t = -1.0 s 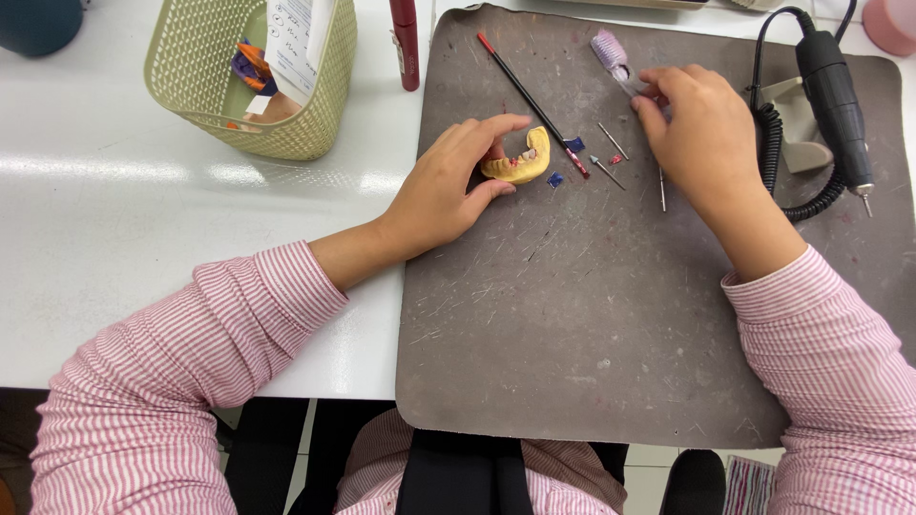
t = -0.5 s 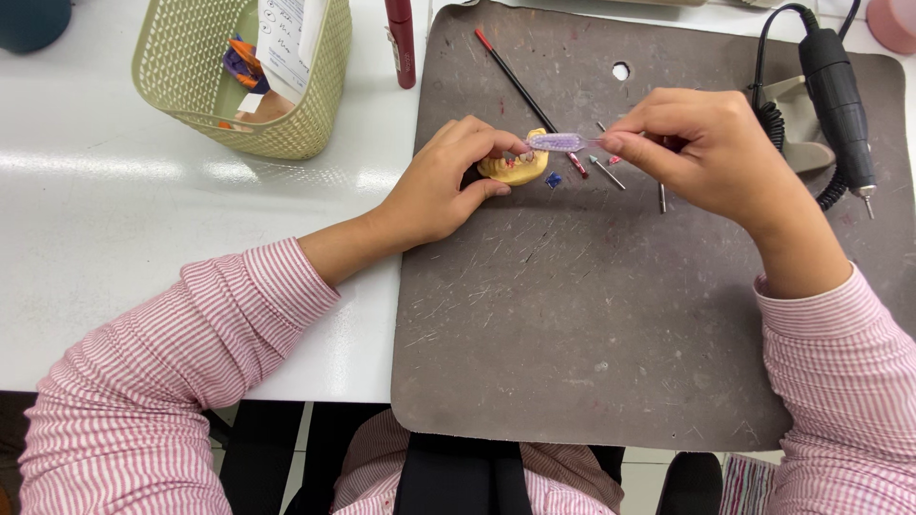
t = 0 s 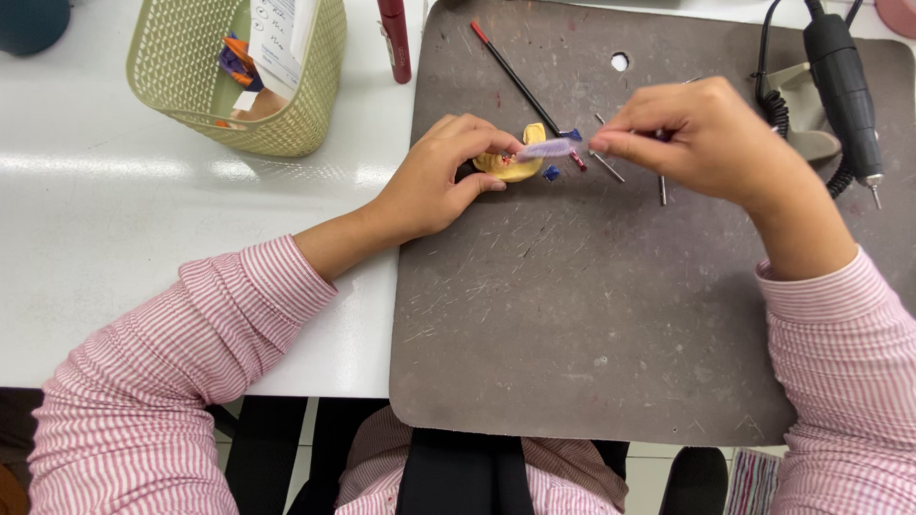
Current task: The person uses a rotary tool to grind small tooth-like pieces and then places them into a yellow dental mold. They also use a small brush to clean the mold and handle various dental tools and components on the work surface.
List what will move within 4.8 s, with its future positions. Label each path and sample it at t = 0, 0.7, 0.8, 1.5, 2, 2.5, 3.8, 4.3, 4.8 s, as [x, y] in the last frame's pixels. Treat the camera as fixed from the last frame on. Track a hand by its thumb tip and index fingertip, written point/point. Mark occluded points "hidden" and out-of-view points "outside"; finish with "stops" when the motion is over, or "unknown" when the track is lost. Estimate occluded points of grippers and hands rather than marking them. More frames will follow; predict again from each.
purple toothbrush: [604, 140] [632, 132] [614, 143] [626, 136] [640, 124] [660, 102] [653, 133] stops
yellow dental mold: [517, 164] [517, 166] [514, 166] [516, 165] [517, 162] [521, 167] [522, 192] stops
left hand: [498, 184]/[516, 152] [499, 189]/[517, 158] [498, 190]/[517, 156] [497, 194]/[516, 160] [500, 189]/[520, 158] [501, 196]/[525, 165] [502, 213]/[516, 167] [511, 222]/[525, 177] [513, 209]/[514, 182]
right hand: [605, 152]/[607, 139] [609, 143]/[613, 138] [604, 142]/[598, 138] [609, 138]/[605, 133] [623, 128]/[626, 121] [650, 98]/[658, 85] [555, 203]/[554, 170] [594, 122]/[604, 92] [584, 107]/[591, 92]

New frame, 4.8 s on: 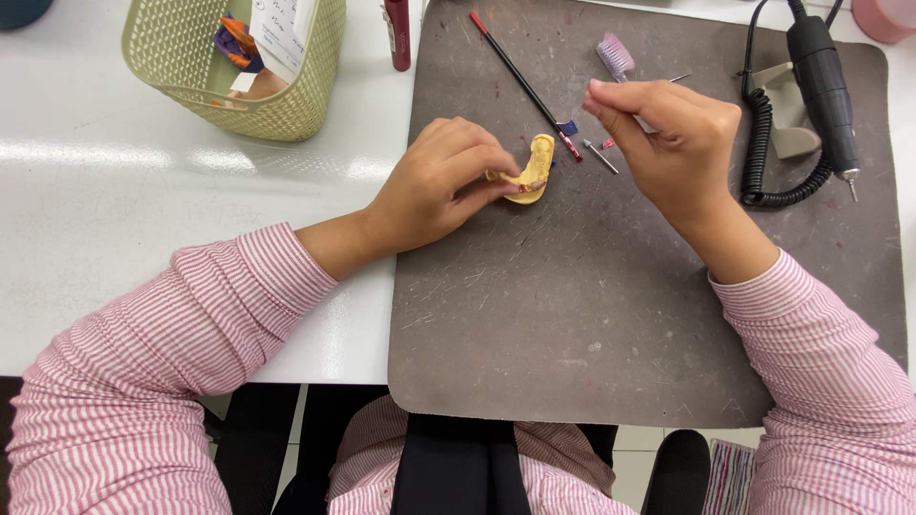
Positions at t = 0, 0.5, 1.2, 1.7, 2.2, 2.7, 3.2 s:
yellow dental mold: [527, 179] [522, 180] [518, 165] stops
small blue paper scrap: [549, 165] [549, 165] [549, 165] [547, 164] [538, 153] [520, 160] [572, 135]
left hand: [512, 194]/[514, 167] [470, 127]/[450, 161] [494, 173]/[498, 167] [491, 179]/[498, 162] [504, 180]/[502, 158] [507, 174]/[499, 165] [512, 170]/[504, 163]
right hand: [583, 96]/[591, 82] [593, 106]/[590, 82] [599, 108]/[593, 104] [554, 171]/[564, 153] [548, 156]/[550, 156] [532, 157]/[536, 160] [587, 135]/[583, 126]

